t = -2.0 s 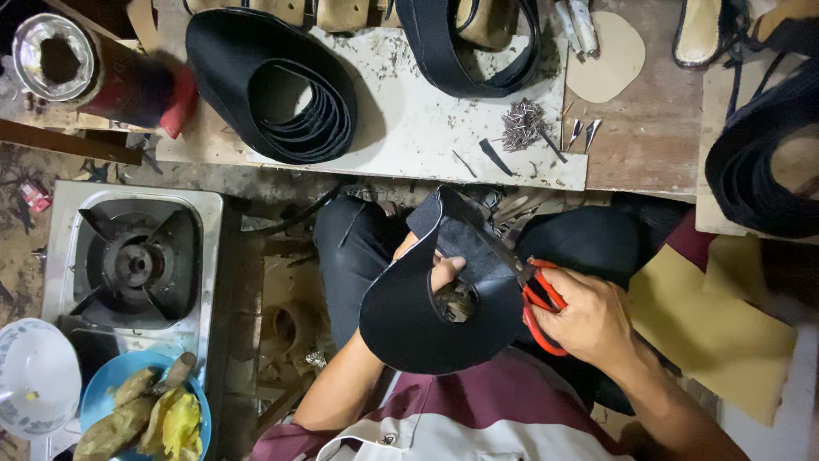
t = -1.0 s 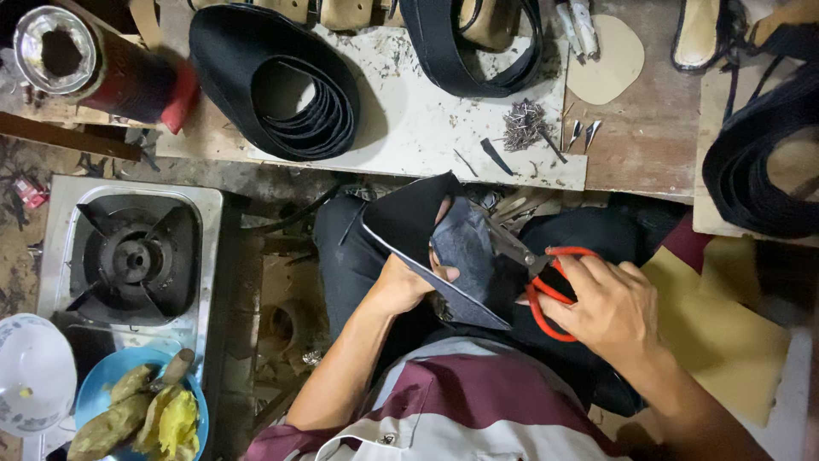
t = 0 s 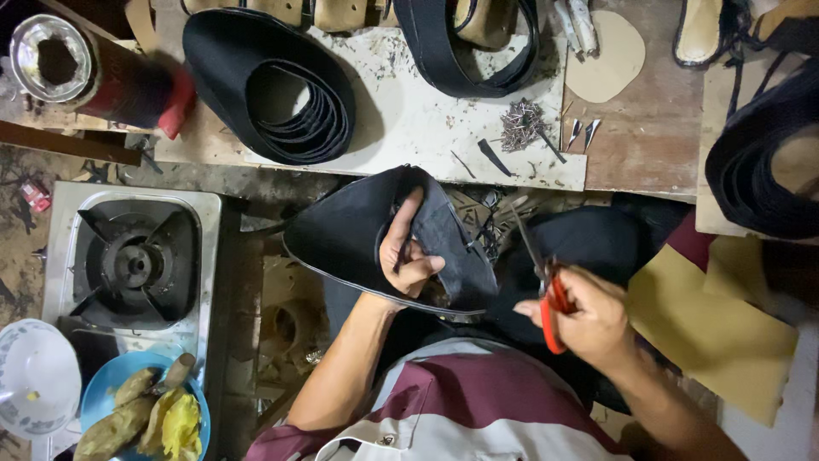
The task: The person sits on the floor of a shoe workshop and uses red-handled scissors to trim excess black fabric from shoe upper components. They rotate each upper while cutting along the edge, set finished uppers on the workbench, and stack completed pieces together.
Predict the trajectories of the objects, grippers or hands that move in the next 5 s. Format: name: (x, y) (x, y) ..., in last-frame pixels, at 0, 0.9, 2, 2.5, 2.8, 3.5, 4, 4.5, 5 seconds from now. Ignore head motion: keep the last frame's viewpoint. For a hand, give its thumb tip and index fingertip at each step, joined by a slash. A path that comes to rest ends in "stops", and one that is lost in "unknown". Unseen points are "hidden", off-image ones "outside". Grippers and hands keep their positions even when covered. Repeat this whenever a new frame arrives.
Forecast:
red-handled scissors: (546, 284) (558, 251) (574, 244) (519, 284) (533, 290) (543, 293) (549, 294) (568, 273) (535, 259)
black fabric shoe upper: (390, 241) (426, 265) (475, 205) (449, 231) (451, 235) (452, 245) (461, 248) (399, 229) (458, 351)
left hand: (437, 267)/(422, 191) (447, 257)/(438, 216) (445, 273)/(441, 262) (413, 257)/(411, 217) (429, 271)/(421, 226) (437, 288)/(435, 247) (451, 296)/(447, 252) (477, 334)/(485, 338) (481, 305)/(486, 263)
right hand: (523, 305)/(541, 285) (523, 282)/(525, 260) (541, 265)/(539, 244) (499, 313)/(532, 269) (515, 315)/(554, 266) (526, 320)/(567, 274) (534, 324)/(577, 274) (568, 309)/(546, 293) (522, 285)/(524, 256)

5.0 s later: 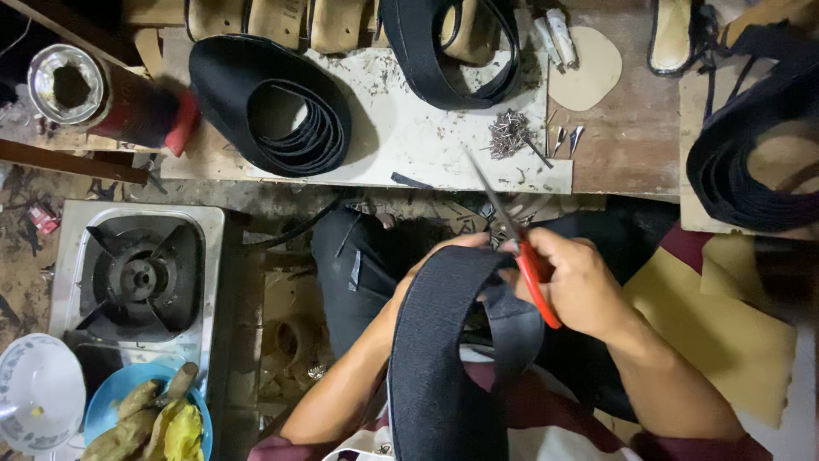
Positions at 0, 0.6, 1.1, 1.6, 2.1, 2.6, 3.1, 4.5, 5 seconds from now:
red-handled scissors: (520, 248) (518, 239) (516, 276) (516, 279) (510, 283) (517, 310) (520, 303) (514, 296) (513, 298)
black fabric shoe upper: (450, 339) (445, 306) (408, 287) (406, 287) (409, 292) (402, 295) (402, 292) (412, 304) (410, 306)
left hand: (472, 295)/(475, 256) (451, 257)/(445, 223) (435, 249)/(427, 208) (427, 248)/(417, 199) (431, 262)/(412, 203) (425, 245)/(415, 223) (425, 256)/(428, 227) (440, 272)/(406, 216) (436, 274)/(410, 219)
right hand: (508, 273)/(509, 247) (500, 269)/(510, 246) (507, 306)/(535, 264) (506, 308)/(534, 272) (500, 313)/(528, 276) (510, 342)/(535, 304) (509, 335)/(539, 299) (505, 328)/(530, 286) (510, 329)/(517, 316)

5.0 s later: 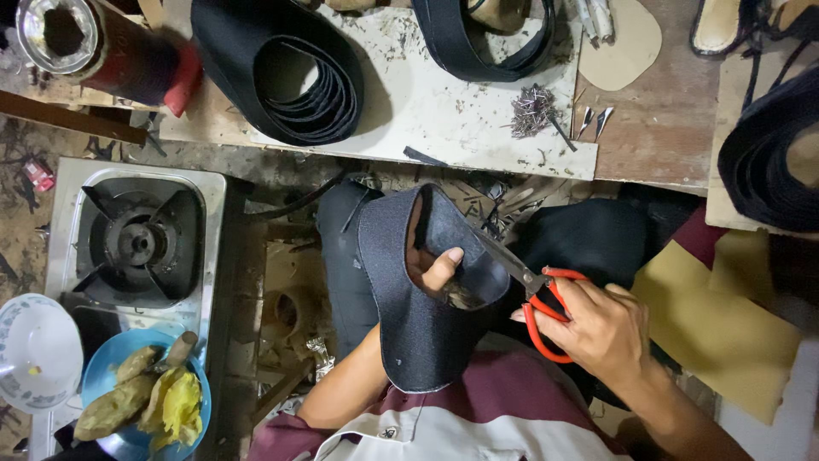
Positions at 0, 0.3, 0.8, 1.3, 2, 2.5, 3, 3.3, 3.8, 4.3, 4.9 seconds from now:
red-handled scissors: (534, 287) (530, 282) (528, 281) (527, 278) (534, 251) (537, 236) (536, 234) (537, 230) (543, 231) (545, 232) (648, 121)
black fabric shoe upper: (425, 289) (429, 297) (430, 299) (427, 292) (424, 254) (421, 253) (420, 257) (419, 262) (422, 261) (423, 266) (379, 228)
left hand: (454, 257)/(428, 198) (461, 260)/(454, 224) (465, 262)/(474, 259) (461, 257)/(432, 205) (461, 209)/(448, 162) (471, 205)/(455, 149) (471, 203)/(454, 152) (477, 208)/(460, 156) (477, 211)/(465, 156) (477, 214)/(460, 158) (458, 213)/(443, 162)
right hand: (528, 319)/(537, 307) (523, 316)/(541, 298) (527, 315)/(534, 302) (524, 308)/(541, 287) (529, 282)/(552, 262) (522, 272)/(554, 249) (520, 269)/(553, 239) (518, 269)/(555, 231) (528, 271)/(563, 237) (538, 261)/(558, 246) (630, 144)/(663, 151)

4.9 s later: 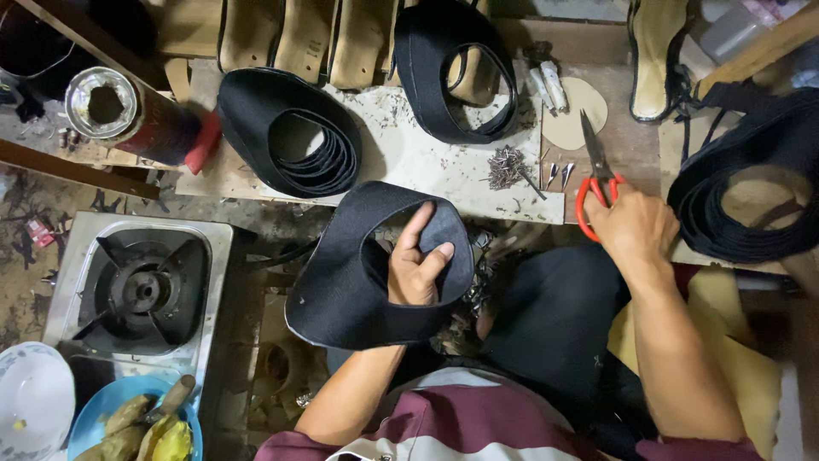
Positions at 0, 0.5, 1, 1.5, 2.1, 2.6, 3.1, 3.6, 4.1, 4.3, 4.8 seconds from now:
black fabric shoe upper: (377, 265) (414, 251) (485, 231) (799, 186) hidden hidden hidden hidden hidden hidden hidden
stack of black shoe uppers: (750, 179) (750, 179) (750, 179) (750, 179) (799, 184) (683, 258) (522, 253) (511, 285) (524, 284) stops
left hand: (446, 250)/(432, 208) (484, 259)/(492, 224) (456, 252)/(475, 216) (472, 262)/(485, 236) (486, 278)/(500, 259) (499, 260)/(512, 232) (496, 292)/(499, 263) (478, 322)/(487, 305) (484, 321)/(495, 302) (487, 320)/(500, 301) (484, 323)/(498, 308)
right hand: (587, 192)/(616, 197) (523, 282)/(518, 249) (542, 274)/(548, 262) (693, 281)/(715, 272) (690, 237)/(746, 213) (716, 356)/(725, 330) (536, 347)/(538, 323) (559, 328)/(586, 280) (555, 316)/(556, 270) (557, 314)/(562, 272) (556, 311)/(574, 299)

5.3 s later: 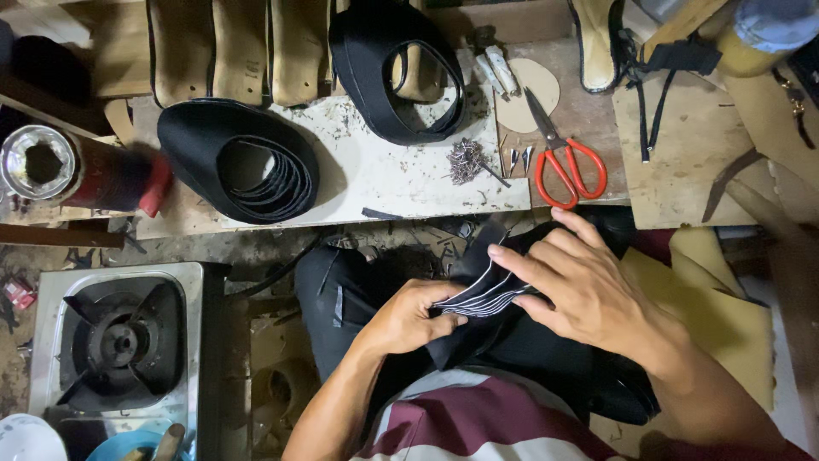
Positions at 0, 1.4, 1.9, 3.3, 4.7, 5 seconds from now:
stack of black shoe uppers: (479, 289) (605, 219) (676, 235) (761, 135) (732, 141) (732, 141)
black fabric shoe upper: hidden outside outside (480, 225) (435, 297) (413, 296)
left hand: (458, 322)/(472, 300) (467, 191)/(467, 136) outside (397, 214)/(396, 207) (432, 248)/(433, 232) (435, 259)/(435, 230)
right hand: (519, 299)/(498, 248) (637, 318)/(655, 264) (686, 330)/(723, 281) (681, 231)/(741, 211) (499, 260)/(507, 229) (475, 271)/(482, 240)

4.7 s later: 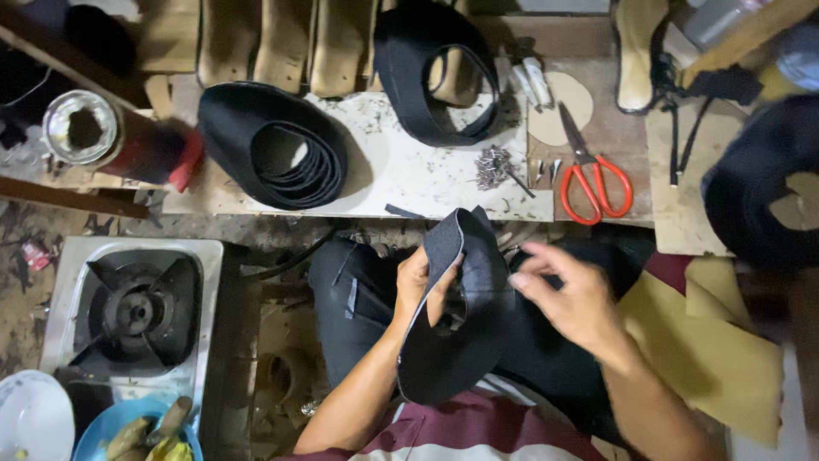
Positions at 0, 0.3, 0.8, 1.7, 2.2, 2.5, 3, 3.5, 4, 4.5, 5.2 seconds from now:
red-handled scissors: (586, 164) (586, 164) (586, 164) (525, 290) (528, 305) (530, 315) (531, 311) (521, 302) (531, 306) (519, 306) (527, 300)
black fabric shoe upper: (454, 307) (432, 304) (414, 275) (427, 263) (427, 266) (434, 271) (426, 262) (428, 261) (443, 263) (437, 258) (437, 268)
left hand: (457, 258)/(458, 242) (458, 269)/(460, 241) (460, 279)/(451, 247) (448, 257)/(428, 205) (444, 263)/(427, 213) (443, 265)/(428, 225) (450, 277)/(430, 219) (453, 281)/(435, 219) (451, 275)/(438, 220) (457, 282)/(440, 222) (459, 280)/(443, 225)
right hand: (523, 278)/(533, 248) (497, 286)/(506, 255) (586, 202)/(604, 175) (516, 328)/(527, 297) (513, 337)/(538, 297) (516, 347)/(536, 309) (516, 342)/(545, 303) (510, 335)/(538, 297) (520, 340)/(545, 295) (504, 339)/(527, 300) (517, 324)/(517, 315)

